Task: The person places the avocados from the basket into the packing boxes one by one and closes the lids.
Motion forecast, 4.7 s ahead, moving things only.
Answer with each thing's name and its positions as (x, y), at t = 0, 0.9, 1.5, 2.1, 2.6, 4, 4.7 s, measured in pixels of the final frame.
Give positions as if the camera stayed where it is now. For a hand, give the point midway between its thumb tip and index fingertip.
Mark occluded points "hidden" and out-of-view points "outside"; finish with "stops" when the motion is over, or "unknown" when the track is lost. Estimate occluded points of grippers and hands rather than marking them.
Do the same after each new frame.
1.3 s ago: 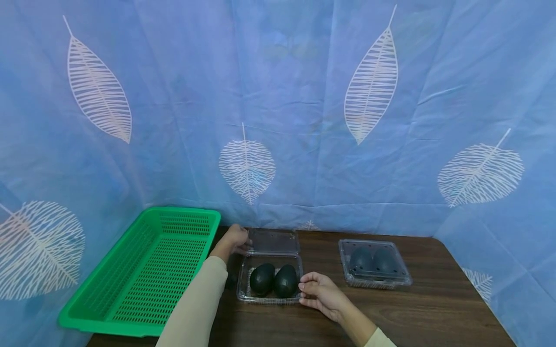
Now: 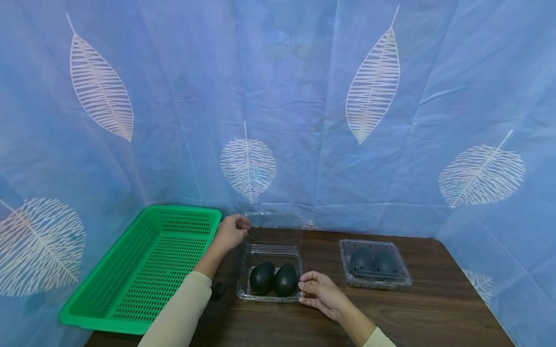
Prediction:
clear plastic clamshell box with two avocados: (270, 264) (270, 269) (271, 274) (273, 275) (272, 276) (273, 275) (286, 260)
left hand: (254, 228) (253, 239) (255, 252) (254, 265) (247, 270) (249, 282) (265, 264)
right hand: (305, 282) (306, 282) (311, 274) (310, 280) (306, 286) (307, 288) (320, 271)

